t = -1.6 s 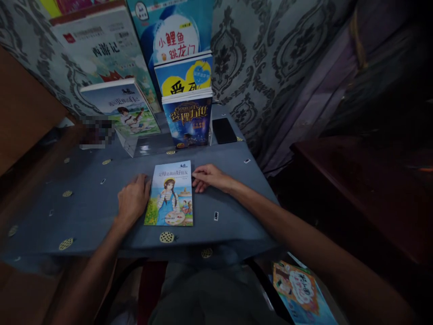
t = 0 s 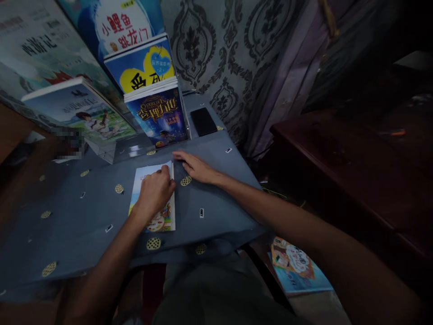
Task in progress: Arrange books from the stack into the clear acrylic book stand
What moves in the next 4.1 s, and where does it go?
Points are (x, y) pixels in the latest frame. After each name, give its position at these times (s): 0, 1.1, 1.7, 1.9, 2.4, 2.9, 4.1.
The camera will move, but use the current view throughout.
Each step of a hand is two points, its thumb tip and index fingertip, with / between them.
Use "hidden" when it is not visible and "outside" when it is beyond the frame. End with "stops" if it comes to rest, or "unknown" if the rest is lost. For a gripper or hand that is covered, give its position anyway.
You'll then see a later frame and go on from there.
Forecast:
light blue book with a girl in a straw hat on the cover: (154, 198) (147, 202) (148, 200) (146, 202) (144, 200) (141, 202) (147, 201)
left hand: (170, 179)/(168, 175) (165, 182)/(166, 180) (166, 200)/(164, 188) (150, 237)/(155, 208) (152, 232)/(157, 216) (152, 236)/(156, 218) (129, 185)/(131, 184)
right hand: (184, 164)/(170, 154) (184, 165)/(170, 153) (184, 170)/(167, 167) (179, 173)/(165, 168) (173, 178)/(157, 174) (163, 225)/(153, 225) (157, 206)/(149, 187)

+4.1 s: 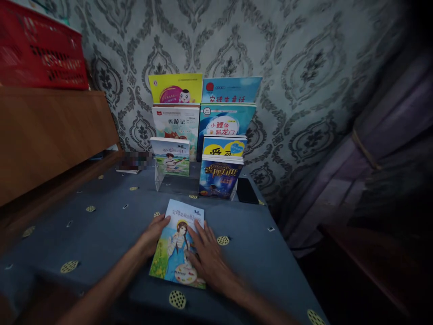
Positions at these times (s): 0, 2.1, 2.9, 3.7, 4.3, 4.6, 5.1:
light blue book with a girl in a straw hat on the cover: (181, 241) (201, 222) (204, 227) (199, 210) (175, 200) (169, 193) (168, 182)
left hand: (174, 217)/(172, 216) (189, 230)/(193, 221) (190, 231)/(194, 225) (180, 206)/(186, 205) (162, 193)/(165, 195) (158, 186)/(160, 188) (155, 175)/(158, 178)
right hand: (187, 252)/(186, 227) (207, 237)/(204, 225) (207, 234)/(202, 227) (213, 219)/(210, 221) (185, 201)/(184, 203) (180, 193)/(179, 197) (179, 182)/(179, 185)

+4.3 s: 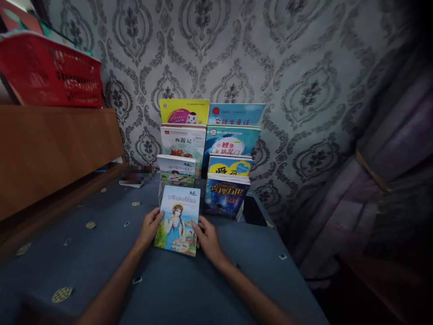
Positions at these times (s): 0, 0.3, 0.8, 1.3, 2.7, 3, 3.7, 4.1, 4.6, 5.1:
light blue book with a girl in a straw hat on the cover: (179, 220) (173, 212) (173, 200) (174, 187) (176, 163) (177, 164) (180, 168) stops
left hand: (167, 211)/(168, 213) (162, 204)/(163, 205) (160, 192)/(162, 194) (162, 181)/(163, 182) (163, 159)/(164, 157) (163, 162)/(165, 160) (165, 168)/(166, 166) (166, 170)/(165, 168) stops
right hand: (190, 221)/(188, 223) (184, 213)/(184, 216) (184, 201)/(183, 204) (186, 188)/(186, 192) (192, 169)/(187, 164) (191, 171)/(188, 167) (192, 179)/(194, 163) (188, 185)/(193, 171) (187, 187)/(193, 175) (188, 187)/(192, 175)

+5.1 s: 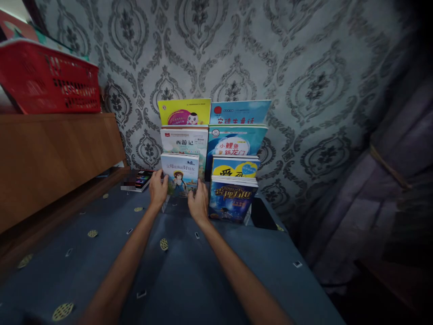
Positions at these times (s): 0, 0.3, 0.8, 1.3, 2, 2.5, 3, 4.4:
left hand: (166, 175)/(166, 170) (166, 176)/(166, 170) (165, 177)/(165, 172) (163, 173)/(164, 169) (145, 203)/(148, 201) (145, 202)/(144, 199) (144, 194)/(140, 186) (143, 193)/(143, 194)
right hand: (191, 191)/(195, 178) (191, 191)/(196, 178) (191, 191)/(196, 178) (192, 192)/(197, 178) (171, 252)/(163, 247) stops

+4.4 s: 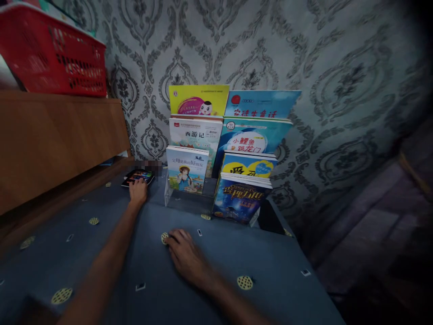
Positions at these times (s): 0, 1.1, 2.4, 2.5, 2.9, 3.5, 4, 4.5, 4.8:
black book with colorful pictures and a barcode: (139, 178) (134, 193) (147, 233) (150, 234) (234, 301) (255, 307) (254, 311) (245, 310) (246, 312)
left hand: (146, 185)/(146, 185) (150, 197)/(147, 196) (143, 214)/(136, 209) (144, 217)/(137, 211) (189, 259)/(181, 251) (200, 260)/(205, 251) (203, 262)/(204, 254) (218, 280)/(222, 265) (205, 280)/(206, 257)
right hand: (170, 247)/(163, 243) (170, 248)/(163, 244) (184, 233)/(179, 227) (190, 239)/(184, 232) (211, 256)/(202, 249) (207, 279)/(202, 258) (249, 291)/(239, 265) (247, 289)/(238, 265) (250, 291)/(242, 266)

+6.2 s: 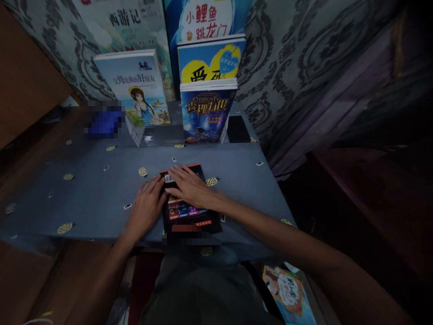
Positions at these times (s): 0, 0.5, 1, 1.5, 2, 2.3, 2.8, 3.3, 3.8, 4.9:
black book with colorful pictures and a barcode: (189, 204) (187, 203) (185, 201) (182, 198) (170, 186) (171, 190) (172, 188) (172, 190) (164, 189) (166, 183)
left hand: (165, 192)/(167, 179) (187, 207)/(189, 192) (199, 242)/(209, 225) (199, 224)/(191, 197) (179, 207)/(180, 188) (190, 198)/(188, 185) (187, 195)/(188, 190) (191, 201)/(189, 190) (154, 206)/(154, 192) (170, 211)/(171, 203)
right hand: (163, 190)/(167, 173) (192, 177)/(184, 168) (194, 176)/(189, 169) (206, 162)/(199, 160) (199, 166)/(196, 174) (201, 164)/(197, 171) (203, 160)/(195, 166) (195, 177)/(196, 186) (193, 188)/(188, 181) (178, 190)/(167, 189)

